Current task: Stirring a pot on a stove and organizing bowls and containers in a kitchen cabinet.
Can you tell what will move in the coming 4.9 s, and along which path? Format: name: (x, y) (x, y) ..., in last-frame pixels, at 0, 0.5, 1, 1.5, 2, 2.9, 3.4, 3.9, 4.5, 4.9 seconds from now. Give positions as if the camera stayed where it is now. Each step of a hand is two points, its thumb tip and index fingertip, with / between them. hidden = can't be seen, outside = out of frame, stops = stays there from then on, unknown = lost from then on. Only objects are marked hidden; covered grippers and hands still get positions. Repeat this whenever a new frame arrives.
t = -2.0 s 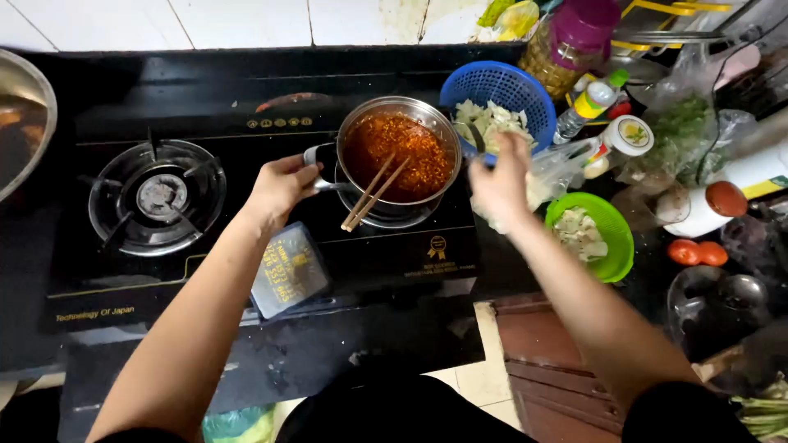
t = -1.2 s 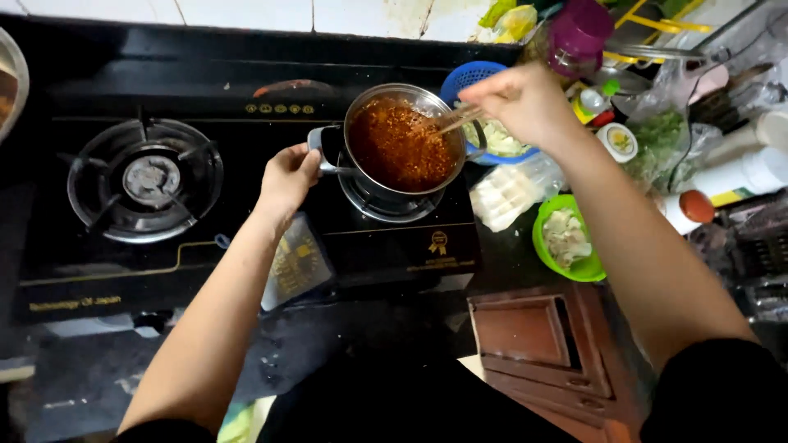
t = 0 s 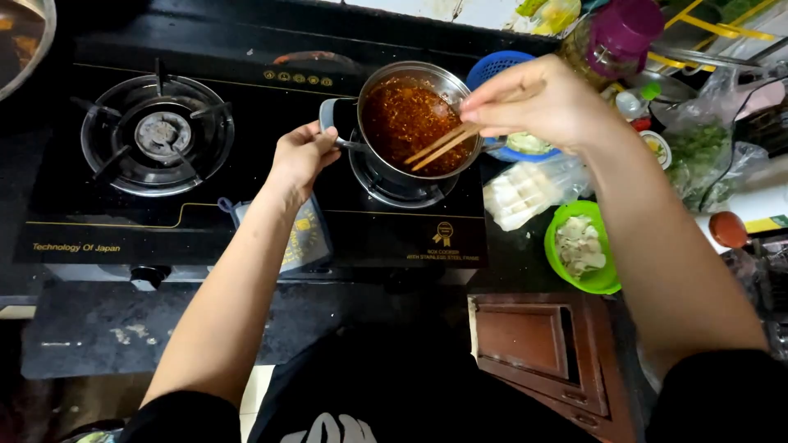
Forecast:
wooden chopsticks: (453, 140) (439, 119) (437, 82) (479, 113) (429, 90) (441, 136) (410, 131) (416, 159) (426, 156) (433, 166)
left hand: (333, 129)/(336, 129) (338, 132)/(340, 128) (333, 138)/(333, 132) (320, 138)/(320, 132) (322, 139)/(322, 136) (333, 139)/(333, 133) (330, 135)/(331, 130) (331, 133)/(331, 129) (336, 138)/(339, 132) (341, 139)/(343, 135)
right hand: (475, 110)/(467, 99) (442, 106)/(433, 94) (438, 69)/(430, 68) (485, 94)/(477, 97) (440, 80)/(434, 83) (445, 155)/(432, 170) (424, 159)/(409, 173) (428, 179)/(418, 190) stops

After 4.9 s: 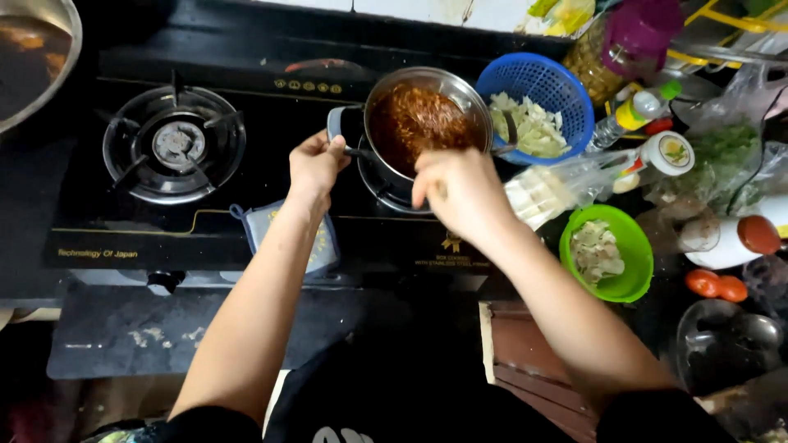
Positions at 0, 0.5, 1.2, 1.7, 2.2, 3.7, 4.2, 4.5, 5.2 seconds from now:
wooden chopsticks: (433, 166) (445, 125) (403, 53) (397, 54) (397, 49) (398, 39) (429, 38) (459, 32) (504, 54)
right hand: (431, 178)/(419, 191) (461, 101)/(454, 99) (395, 18)/(389, 11) (389, 19)/(383, 15) (389, 12)/(385, 13) outside outside outside (520, 9)/(518, 9)

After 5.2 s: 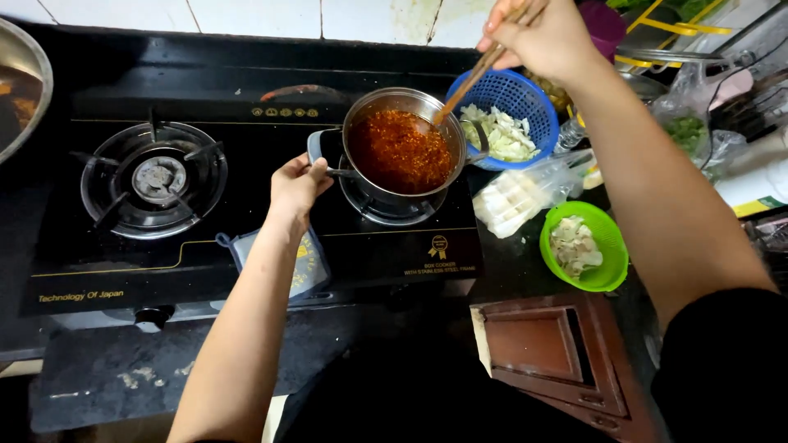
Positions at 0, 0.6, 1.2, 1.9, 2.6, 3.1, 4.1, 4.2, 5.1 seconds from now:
wooden chopsticks: (483, 66) (488, 99) (487, 137) (416, 130) (409, 190) (416, 173) (387, 190) (399, 170) (408, 113)
right hand: (493, 23)/(491, 24) (497, 85)/(489, 89) (489, 125)/(473, 136) (436, 131)/(430, 146) (431, 213)/(419, 230) (417, 197)/(413, 210) (402, 214)/(396, 233) (402, 200)/(394, 218) (434, 110)/(429, 129)

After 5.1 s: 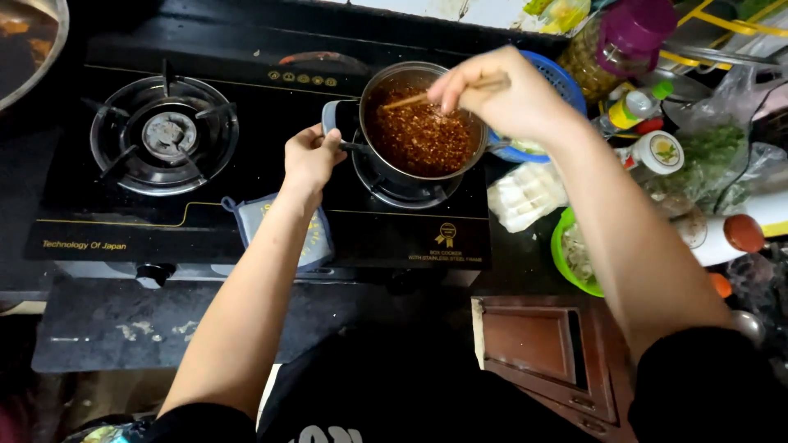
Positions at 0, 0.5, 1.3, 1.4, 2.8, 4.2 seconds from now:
wooden chopsticks: (431, 95) (496, 121) (494, 107) (503, 108) (439, 146) (463, 135)
right hand: (457, 95)/(449, 114) (529, 76)/(529, 80) (517, 90)/(515, 96) (528, 90)/(524, 94) (440, 134)/(433, 147) (481, 142)/(462, 152)

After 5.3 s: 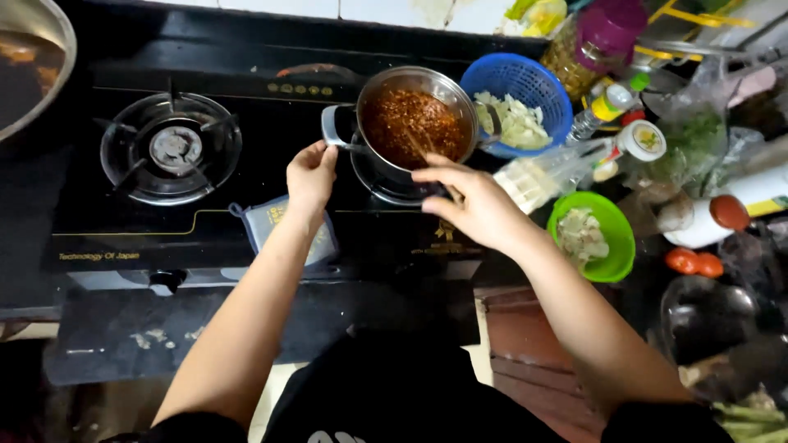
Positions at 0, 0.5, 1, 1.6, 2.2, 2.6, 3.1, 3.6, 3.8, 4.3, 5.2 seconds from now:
wooden chopsticks: (431, 164) (429, 125) (429, 125) hidden hidden hidden hidden hidden hidden hidden hidden
left hand: (334, 147)/(336, 144) (401, 237)/(399, 217) outside outside outside outside outside outside outside outside outside
right hand: (431, 202)/(420, 179) (493, 274)/(509, 248) outside outside outside outside outside outside outside outside unknown

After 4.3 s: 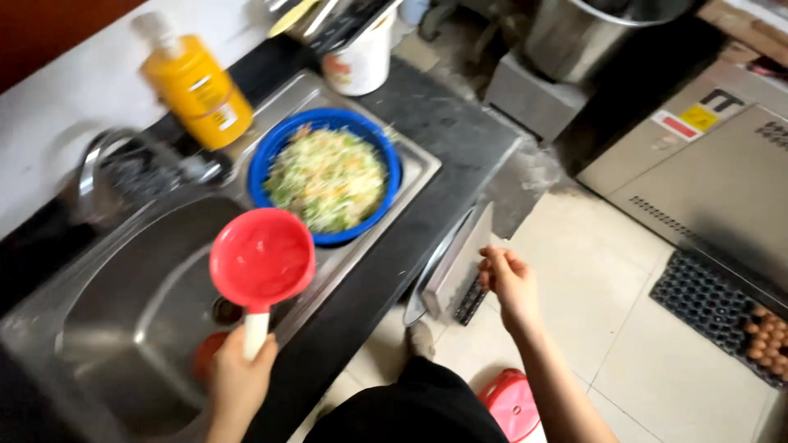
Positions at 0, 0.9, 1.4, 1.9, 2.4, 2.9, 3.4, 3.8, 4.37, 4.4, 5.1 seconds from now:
red plastic scoop with white handle: (262, 261) (429, 77) (422, 94) stops
small white bowl with orange sauce: outside outside outside outside outside outside outside outside outside outside (165, 359)
left hand: (272, 338)/(260, 331) (430, 127)/(423, 130) (447, 127)/(416, 89) (752, 247)/(769, 203) (754, 251)/(763, 225) (563, 176)/(561, 155) (303, 308)/(284, 298) outside outside outside outside
right hand: (492, 250)/(479, 255) (773, 318)/(749, 316) outside/(768, 304) outside outside (623, 201)/(610, 195) (415, 234)/(409, 236) (229, 406)/(216, 380) outside outside (198, 379)/(160, 306)

